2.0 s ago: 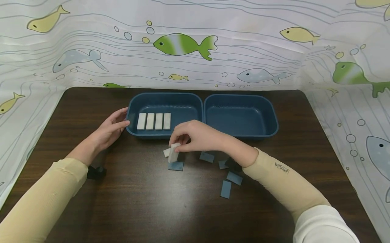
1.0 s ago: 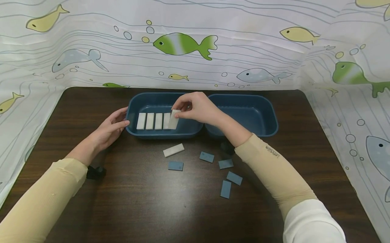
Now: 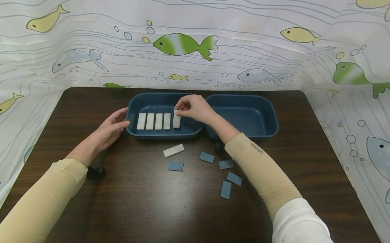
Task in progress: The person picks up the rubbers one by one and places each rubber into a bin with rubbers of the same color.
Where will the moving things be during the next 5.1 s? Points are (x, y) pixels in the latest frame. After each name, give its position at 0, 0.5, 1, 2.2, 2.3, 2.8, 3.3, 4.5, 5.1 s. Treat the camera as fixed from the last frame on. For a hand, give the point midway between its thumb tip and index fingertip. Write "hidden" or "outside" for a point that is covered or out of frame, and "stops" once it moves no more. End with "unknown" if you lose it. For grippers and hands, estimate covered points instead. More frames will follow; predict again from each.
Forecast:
right hand: (172, 111) (172, 111) (171, 112) (171, 113) (171, 114) (171, 114) (171, 114) (172, 103) (170, 109)

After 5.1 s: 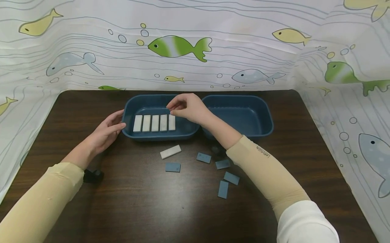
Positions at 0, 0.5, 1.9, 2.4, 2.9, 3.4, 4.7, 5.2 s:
right hand: (166, 111) (170, 125) (180, 150) (178, 149) (176, 151) (175, 152) (176, 157) (177, 158)

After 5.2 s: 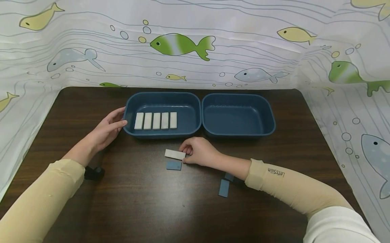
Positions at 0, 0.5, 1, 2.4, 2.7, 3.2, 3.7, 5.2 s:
white rectangular rubber: (175, 155) (176, 156) (173, 155) (179, 127) (182, 120) stops
right hand: (179, 158) (179, 160) (176, 156) (177, 120) (179, 112) (179, 108) (177, 107) (177, 110)

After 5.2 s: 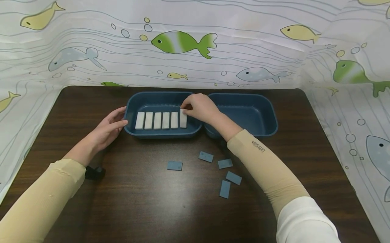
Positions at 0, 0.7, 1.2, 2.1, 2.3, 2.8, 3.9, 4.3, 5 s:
right hand: (178, 110) (179, 110) (179, 111) (179, 111) (179, 111) (177, 110) (225, 96) (253, 99) (274, 108)

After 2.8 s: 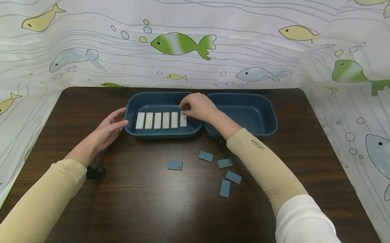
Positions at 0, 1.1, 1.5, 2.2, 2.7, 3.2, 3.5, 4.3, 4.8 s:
left hand: (125, 114) (125, 115) (125, 114) (124, 114) (124, 113) (117, 115) (111, 124) (140, 146) (160, 157)
right hand: (177, 110) (224, 96) (252, 99) (273, 108) (268, 116) stops

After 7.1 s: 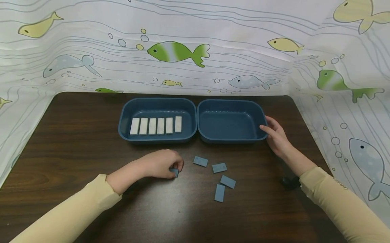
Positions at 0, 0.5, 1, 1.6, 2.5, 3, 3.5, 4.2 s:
blue rectangular rubber: (174, 173) (183, 162) (193, 146) (206, 123) (210, 121) stops
left hand: (173, 175) (181, 166) (193, 143) (205, 119) (210, 116) (210, 119) stops

